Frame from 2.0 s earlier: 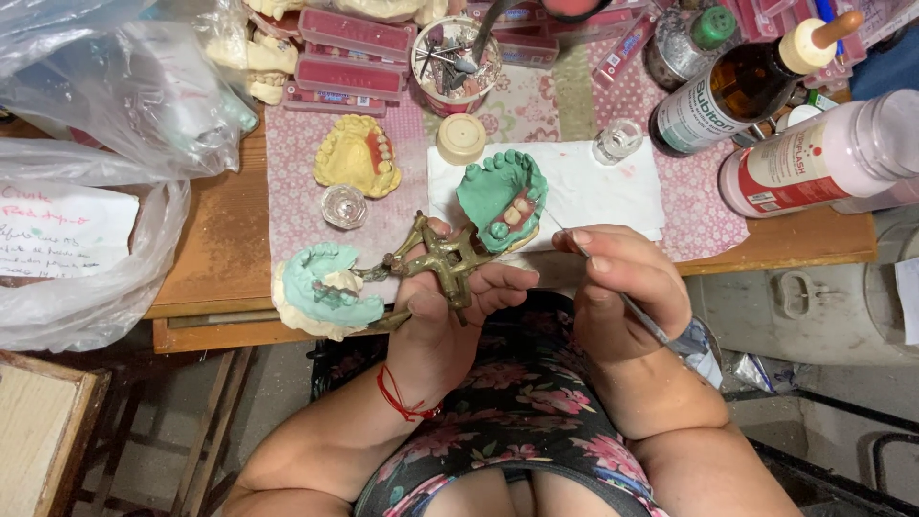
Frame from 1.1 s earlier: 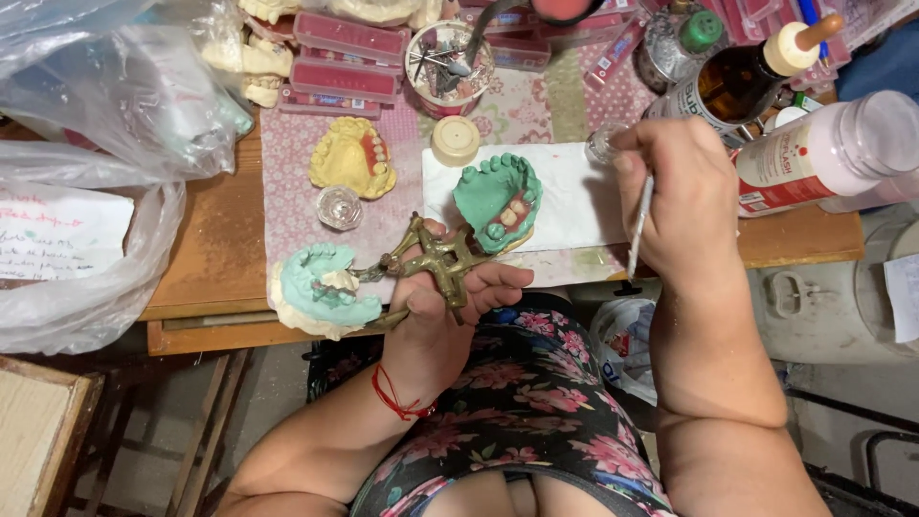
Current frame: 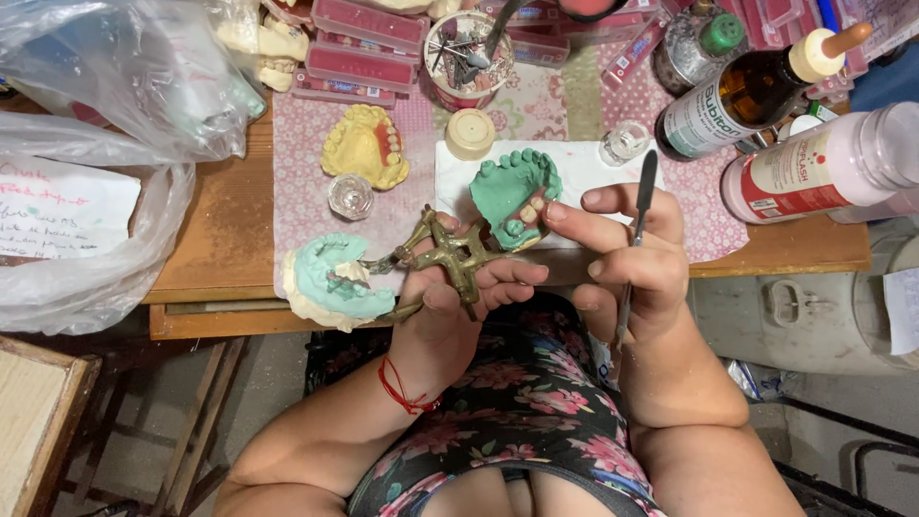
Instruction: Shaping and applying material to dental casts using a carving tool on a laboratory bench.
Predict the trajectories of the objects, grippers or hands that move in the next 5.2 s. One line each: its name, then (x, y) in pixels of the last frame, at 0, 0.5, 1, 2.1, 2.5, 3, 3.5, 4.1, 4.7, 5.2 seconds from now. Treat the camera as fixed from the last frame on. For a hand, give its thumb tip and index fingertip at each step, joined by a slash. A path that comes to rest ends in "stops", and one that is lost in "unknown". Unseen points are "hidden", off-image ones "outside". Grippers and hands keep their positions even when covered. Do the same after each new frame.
brass articulator with green dental casts: (454, 254) (458, 254) (458, 253) (455, 258) (456, 257) (454, 256) (466, 287) (461, 272) (477, 288) (482, 288)
metal carving spatula: (633, 251) (695, 192) (735, 270) (658, 270) (658, 271) (738, 193) (790, 267) (731, 269) (622, 315) (604, 314)
left hand: (440, 296)/(483, 236) (441, 299)/(474, 234) (443, 297)/(490, 235) (419, 293)/(506, 270) (435, 301)/(487, 228) (439, 308)/(479, 237) (517, 325)/(496, 234) (478, 224)/(495, 194) (509, 283)/(476, 254) (483, 251)/(481, 247)
right hand: (584, 294)/(603, 275) (671, 160)/(685, 161) (720, 264)/(679, 204) (639, 270)/(611, 251) (639, 270)/(611, 250) (691, 159)/(672, 158) (767, 257)/(759, 238) (687, 259)/(669, 246) (594, 291)/(579, 264) (572, 294)/(559, 262)

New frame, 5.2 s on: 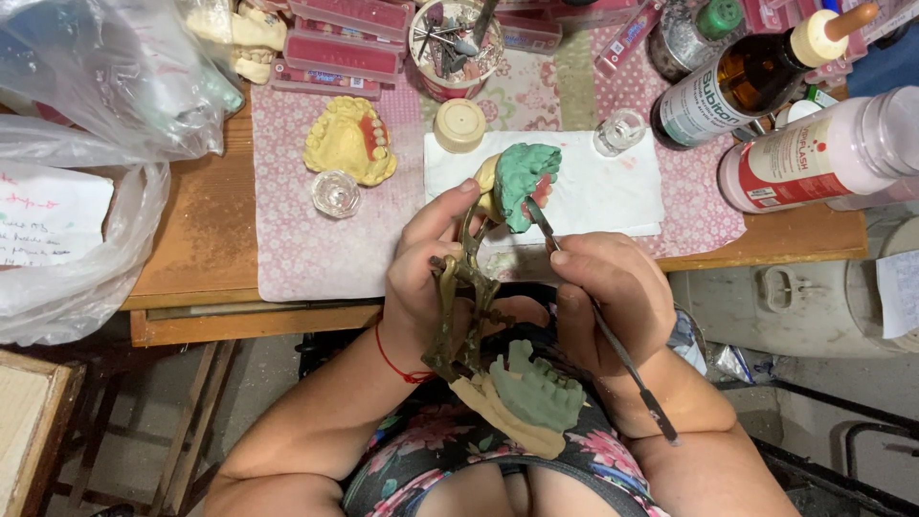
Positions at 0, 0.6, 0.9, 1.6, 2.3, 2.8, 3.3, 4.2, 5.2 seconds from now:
brass articulator with green dental casts: (471, 287) (469, 285) (465, 286) (453, 281) (447, 278) (458, 288) (460, 284) (435, 246) (432, 238)
metal carving spatula: (596, 313) (578, 318) (571, 312) (640, 263) (664, 307) (673, 294) (692, 267) (644, 177) (616, 248)
left hand: (471, 249)/(469, 244) (462, 246)/(464, 248) (459, 244)/(461, 252) (435, 257)/(458, 205) (393, 339)/(495, 268) (409, 341)/(486, 271) (420, 335)/(485, 268) (387, 279)/(511, 277) (409, 272)/(498, 229)
right hand: (564, 294)/(549, 259) (546, 299)/(540, 269) (540, 304)/(534, 277) (665, 272)/(628, 257) (664, 325)/(665, 305) (660, 312)/(663, 290) (674, 279)/(666, 262) (618, 162)/(642, 131) (576, 291)/(601, 276)

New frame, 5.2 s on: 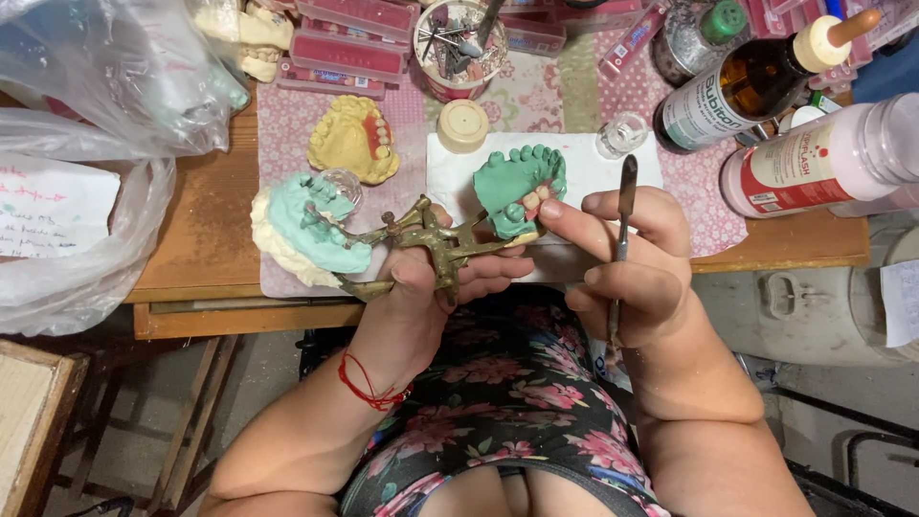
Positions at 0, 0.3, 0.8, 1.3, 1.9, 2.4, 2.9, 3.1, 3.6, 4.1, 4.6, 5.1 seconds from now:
metal carving spatula: (620, 256) (658, 264) (646, 280) (609, 276) (654, 248) (730, 179) (677, 229) (664, 231) (676, 283) (673, 307) (680, 315) (677, 337)
left hand: (413, 275)/(503, 234) (420, 274)/(500, 237) (424, 282)/(499, 232) (429, 280)/(506, 237) (422, 289)/(492, 221) (404, 267)/(511, 242) (390, 241)/(523, 281) (396, 247)/(526, 280) (410, 256)/(521, 279) (415, 263)/(517, 244) (424, 269)/(506, 231) (427, 252)/(516, 279)
right hand: (579, 297)/(605, 283) (610, 318)/(625, 301) (589, 318)/(570, 270) (562, 298)/(576, 301) (602, 291)/(621, 288) (696, 144)/(666, 146) (685, 225)/(645, 222) (664, 234)/(631, 226) (671, 290)/(645, 265) (661, 305)/(639, 282) (661, 313)/(640, 280) (639, 323)/(625, 289)

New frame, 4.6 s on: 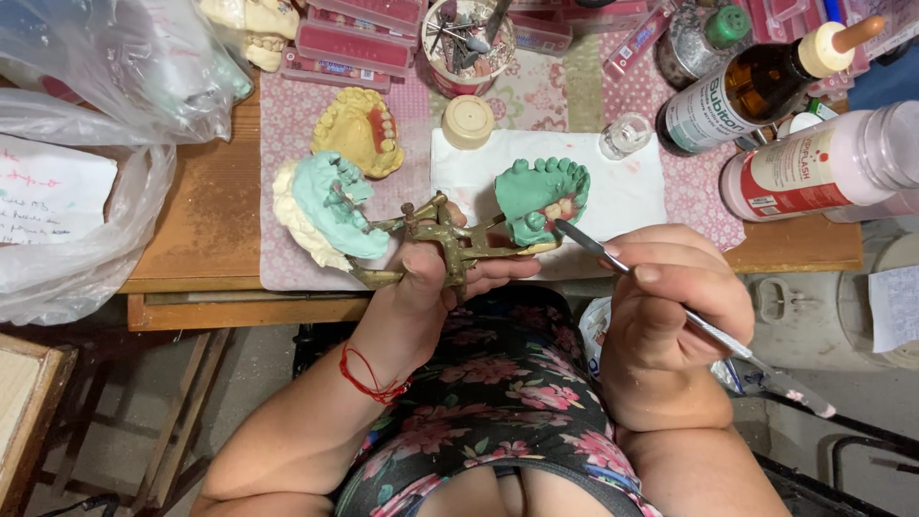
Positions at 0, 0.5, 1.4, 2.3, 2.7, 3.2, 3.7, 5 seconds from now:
metal carving spatula: (682, 312) (679, 333) (670, 265) (671, 224) (681, 263) (685, 272) (690, 280) (678, 340)
left hand: (426, 263)/(506, 228) (425, 248)/(514, 277) (421, 261)/(515, 241) (418, 268)/(521, 224) (424, 273)/(512, 220) (425, 274)/(514, 227) (421, 277)/(511, 222) (418, 279)/(507, 224)
right hand: (664, 309)/(642, 277) (643, 318)/(627, 285) (685, 267)/(654, 256) (679, 212)/(646, 222) (696, 264)/(659, 252) (692, 270)/(655, 257) (693, 280)/(658, 264) (658, 330)/(639, 299)

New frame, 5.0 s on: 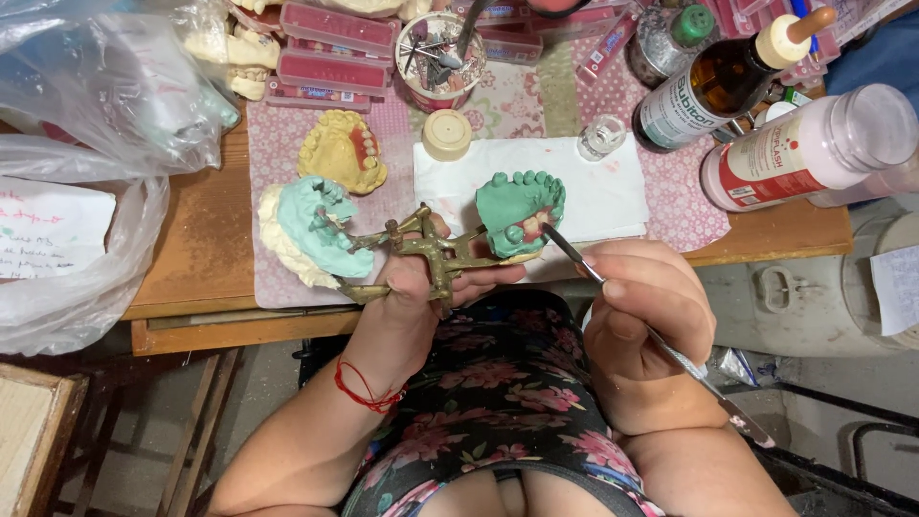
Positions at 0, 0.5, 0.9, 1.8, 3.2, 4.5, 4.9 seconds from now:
metal carving spatula: (649, 330) (761, 265) (628, 178) (601, 278) (632, 271) (633, 241) (678, 227)
left hand: (399, 287)/(489, 229) (385, 274)/(495, 238) (363, 264)/(496, 228) (372, 264)/(499, 230) (376, 270)/(500, 232) (369, 259)/(498, 227) (375, 266)/(495, 226)
right hand: (628, 322)/(612, 293) (733, 231)/(713, 214) (600, 165)/(615, 140) (558, 315)/(567, 295) (587, 295)/(582, 279) (628, 244)/(600, 235) (688, 219)/(657, 211)

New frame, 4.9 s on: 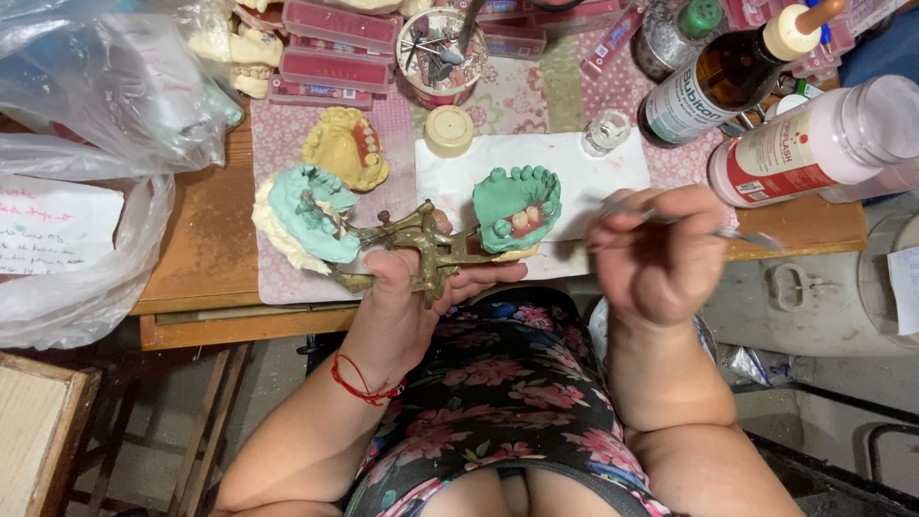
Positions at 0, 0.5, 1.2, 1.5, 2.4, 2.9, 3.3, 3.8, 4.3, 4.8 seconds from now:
brass articulator with green dental casts: (427, 243) (427, 243) (422, 244) (423, 242) (449, 288) (459, 301) (442, 257) stops
metal carving spatula: (682, 224) (626, 180) (610, 259) (601, 269) (695, 307) (687, 312) (734, 174) (751, 253) (682, 285) (719, 229)
left hand: (373, 263)/(496, 223) (376, 268)/(496, 224) (380, 267)/(498, 226) (382, 263)/(495, 222) (445, 244)/(457, 248) (515, 380)/(451, 254) (497, 321)/(428, 217) (504, 317)/(425, 213) (498, 313)/(430, 204) (431, 195)/(488, 187)
right hand: (693, 215)/(661, 208) (601, 146)/(619, 133) (564, 314)/(582, 296) (556, 310)/(571, 297) (645, 295)/(678, 326) (647, 304)/(677, 316) (688, 142)/(668, 139) (757, 244)/(710, 229) (675, 300)/(631, 268) (706, 227)/(682, 215)

